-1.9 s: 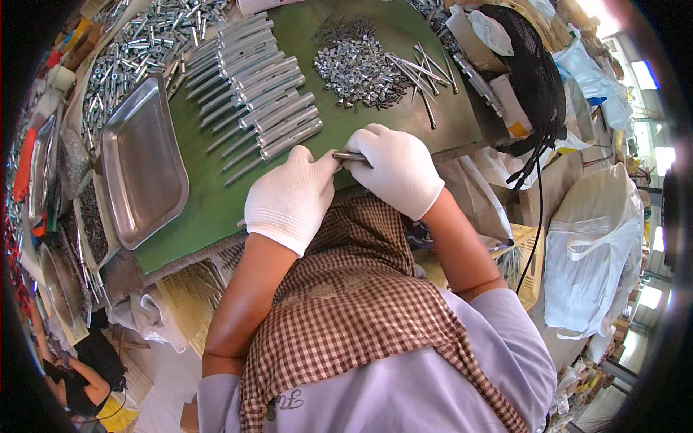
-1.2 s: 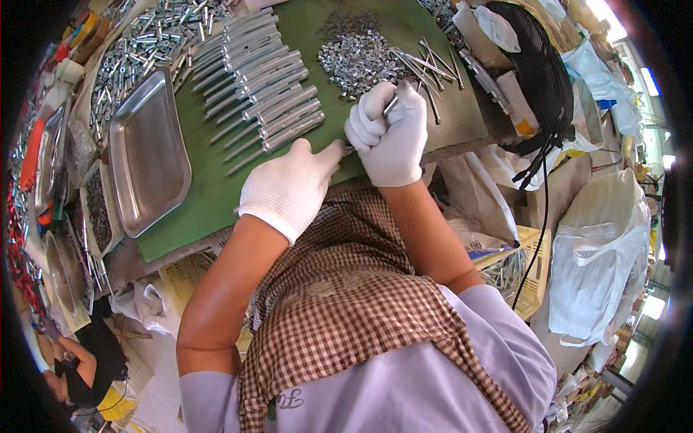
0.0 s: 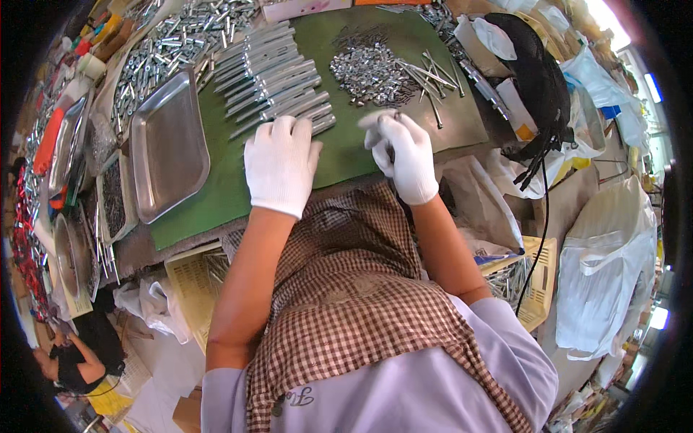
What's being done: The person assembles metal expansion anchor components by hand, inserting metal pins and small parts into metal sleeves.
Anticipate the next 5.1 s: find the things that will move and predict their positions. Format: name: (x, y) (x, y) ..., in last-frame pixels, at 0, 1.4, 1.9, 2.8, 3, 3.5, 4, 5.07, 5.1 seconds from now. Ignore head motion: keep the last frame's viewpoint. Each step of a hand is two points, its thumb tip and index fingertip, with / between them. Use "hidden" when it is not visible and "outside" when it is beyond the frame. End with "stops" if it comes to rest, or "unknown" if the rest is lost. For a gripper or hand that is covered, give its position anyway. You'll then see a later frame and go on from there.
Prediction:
short metal rod tool: (395, 130) (379, 100) (372, 149) (404, 91) (423, 86) (411, 94) (402, 125) (377, 151) (378, 147)
metal sleeve and rod assembly: (292, 137) (319, 173) (317, 174) (321, 172) (321, 170) (321, 170) (325, 175) (317, 176) (317, 174)
left hand: (313, 146)/(309, 128) (335, 167)/(339, 157) (335, 168)/(340, 156) (337, 169)/(341, 156) (336, 170)/(342, 155) (337, 168)/(341, 155) (343, 171)/(345, 159) (338, 172)/(352, 152) (339, 172)/(352, 152)
right hand: (386, 118)/(364, 125) (374, 107)/(385, 104) (366, 156)/(368, 143) (385, 104)/(410, 89) (407, 101)/(426, 87) (401, 103)/(409, 100) (393, 125)/(398, 120) (374, 159)/(376, 143) (373, 158)/(373, 137)

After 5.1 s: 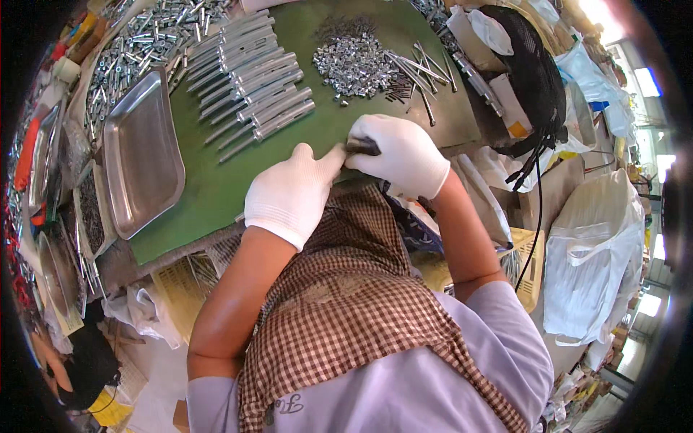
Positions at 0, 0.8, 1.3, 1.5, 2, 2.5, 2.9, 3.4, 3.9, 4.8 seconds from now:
short metal rod tool: (364, 146) (394, 113) (379, 135) (389, 128) (372, 125) (365, 137) (385, 87) (388, 100) (365, 139) (432, 110)
metal sleeve and rod assembly: (272, 128) (272, 128) (272, 128) (274, 127) (304, 156) (305, 169) (304, 175) (306, 167) (300, 166) (335, 116)
left hand: (321, 175)/(336, 152) (336, 166)/(325, 153) (257, 200)/(250, 171) (290, 129)/(281, 114) (317, 165)/(315, 139) (308, 172)/(320, 151) (319, 169)/(320, 156) (319, 163)/(320, 153) (311, 167)/(314, 147) (356, 122)/(346, 113)
right hand: (359, 158)/(358, 136) (396, 102)/(375, 136) (381, 98)/(348, 97) (376, 116)/(353, 118) (362, 127)/(339, 135) (354, 139)/(358, 145) (379, 95)/(385, 86) (378, 101)/(379, 92) (349, 148)/(351, 136) (408, 109)/(408, 104)

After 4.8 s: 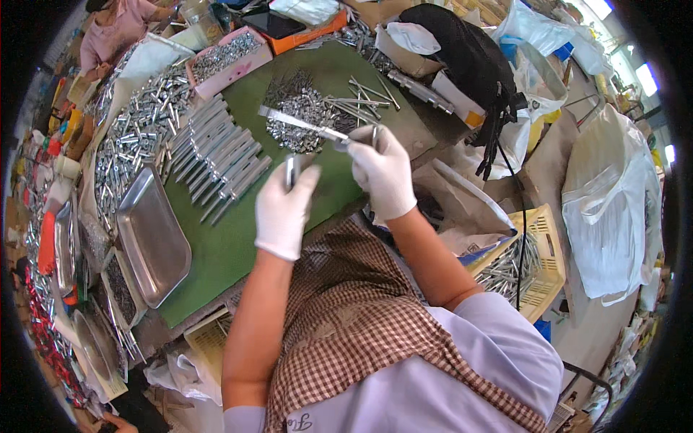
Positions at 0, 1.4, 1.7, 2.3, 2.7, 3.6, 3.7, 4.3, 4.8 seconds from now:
short metal rod tool: (375, 137) (397, 149) (409, 146) (397, 150) (414, 131) (367, 102) (380, 94) hidden hidden
metal sleeve and rod assembly: (292, 173) (328, 133) (322, 130) (318, 131) (320, 133) (326, 135) (327, 134) (240, 296) (211, 386)
long thin metal pin: hidden (369, 137) (376, 129) (370, 125) (391, 110) (357, 86) (369, 74) hidden hidden
left hand: (312, 172)/(304, 166) (348, 133)/(344, 130) (338, 128)/(343, 128) (331, 130)/(341, 127) (338, 130)/(337, 125) (345, 132)/(341, 129) (347, 133)/(343, 129) (264, 278)/(266, 267) (205, 378)/(208, 377)
right hand: (352, 145)/(352, 140) (385, 150)/(381, 135) (402, 146)/(400, 132) (390, 147)/(387, 136) (407, 128)/(404, 118) (353, 106)/(353, 106) (361, 98)/(367, 99) (397, 99)/(401, 92) (396, 96)/(402, 87)

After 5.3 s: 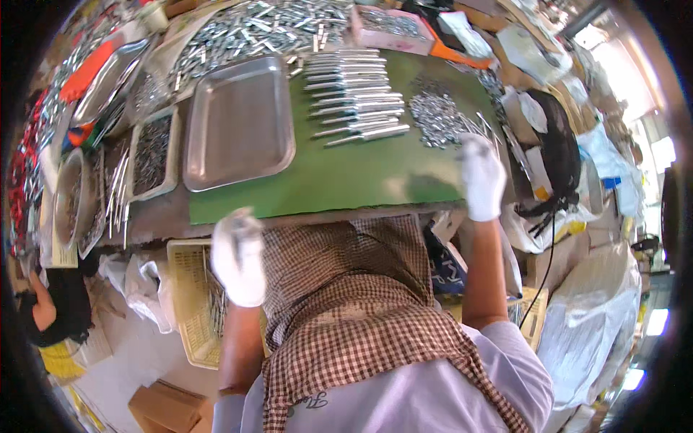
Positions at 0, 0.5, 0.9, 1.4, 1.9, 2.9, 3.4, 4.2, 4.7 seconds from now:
short metal rod tool: hidden (400, 144) (368, 103) (365, 134) (361, 164) (468, 182) (446, 187) hidden hidden
metal sleeve and rod assembly: (240, 233) (340, 193) (320, 182) (324, 199) (324, 192) (391, 195) (393, 195) (394, 195) (381, 190)
left hand: (245, 232)/(242, 214) (342, 201)/(343, 173) (323, 190)/(328, 165) (330, 205)/(330, 176) (326, 187)/(335, 158) (386, 193)/(398, 176) (391, 192)/(401, 176) (386, 193)/(401, 178) (373, 189)/(384, 174)
right hand: (470, 147)/(464, 139) (384, 146)/(383, 139) (351, 101)/(358, 103) (314, 25)/(314, 23) (357, 166)/(362, 155) (464, 177)/(462, 171) (449, 189)/(444, 182) (460, 165)/(458, 162) (411, 180)/(410, 176)

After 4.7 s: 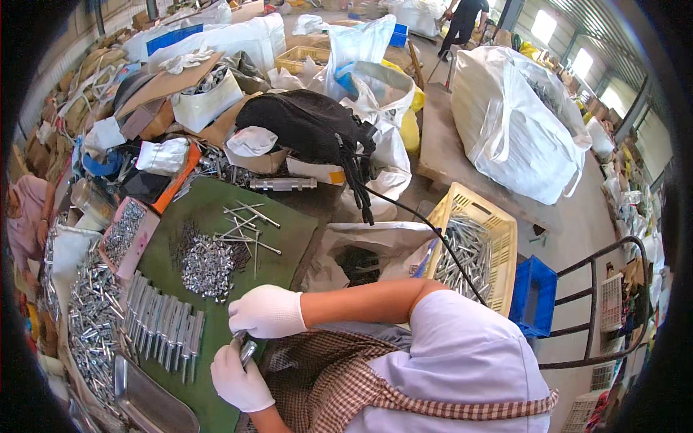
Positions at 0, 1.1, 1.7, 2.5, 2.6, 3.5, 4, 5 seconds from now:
short metal rod tool: hidden hidden hidden (243, 342) (224, 328) (251, 334) (245, 347) hidden
metal sleeve and rod assembly: (247, 353) (243, 352) (245, 352) (231, 392) (229, 390) (246, 374) (253, 388) (252, 365)
left hand: (243, 358)/(234, 344) (241, 359)/(229, 348) (242, 358)/(233, 349) (241, 376)/(228, 369) (239, 379)/(225, 371) (255, 377)/(237, 365) (266, 384)/(243, 369) (270, 377)/(249, 362)
right hand: (247, 327)/(244, 325) (239, 338)/(233, 335) (252, 338)/(239, 336) (254, 332)/(242, 328) (240, 328)/(221, 320) (227, 324)/(208, 310) (243, 360)/(219, 348) (260, 355)/(241, 355)

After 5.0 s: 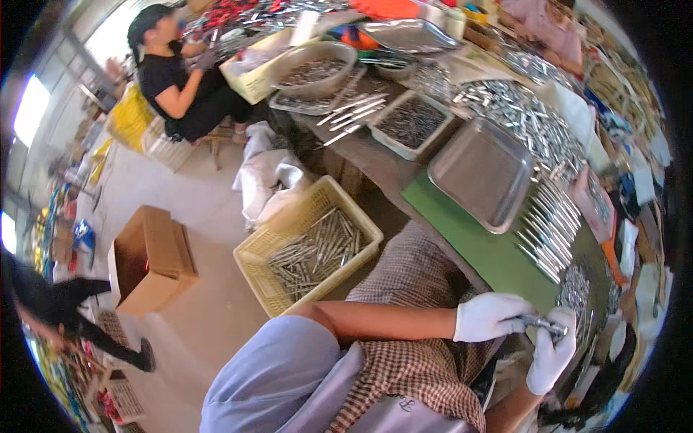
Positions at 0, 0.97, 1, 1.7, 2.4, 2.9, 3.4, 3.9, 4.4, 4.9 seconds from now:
short metal rod tool: hidden hidden hidden hidden hidden hidden hidden (520, 321) (531, 319) (561, 321)
metal sleeve and rod assembly: (533, 322) (522, 307) (521, 305) (509, 301) (478, 287) (447, 289) (462, 323) (497, 307) (507, 302) (505, 304)
left hand: (519, 332)/(530, 316) (519, 325)/(524, 305) (519, 324)/(523, 305) (509, 314)/(517, 294) (466, 311)/(473, 258) (449, 302)/(460, 282) (462, 336)/(473, 318) (490, 317)/(500, 301) (498, 307)/(514, 296) (508, 309)/(516, 307)
right hand: (540, 333)/(548, 319) (534, 313)/(539, 302) (533, 313)/(537, 300) (527, 314)/(526, 304) (495, 290)/(501, 273) (468, 307)/(473, 306) (501, 340)/(504, 337) (518, 316)/(507, 306) (523, 312)/(517, 318) (558, 314)/(558, 312)

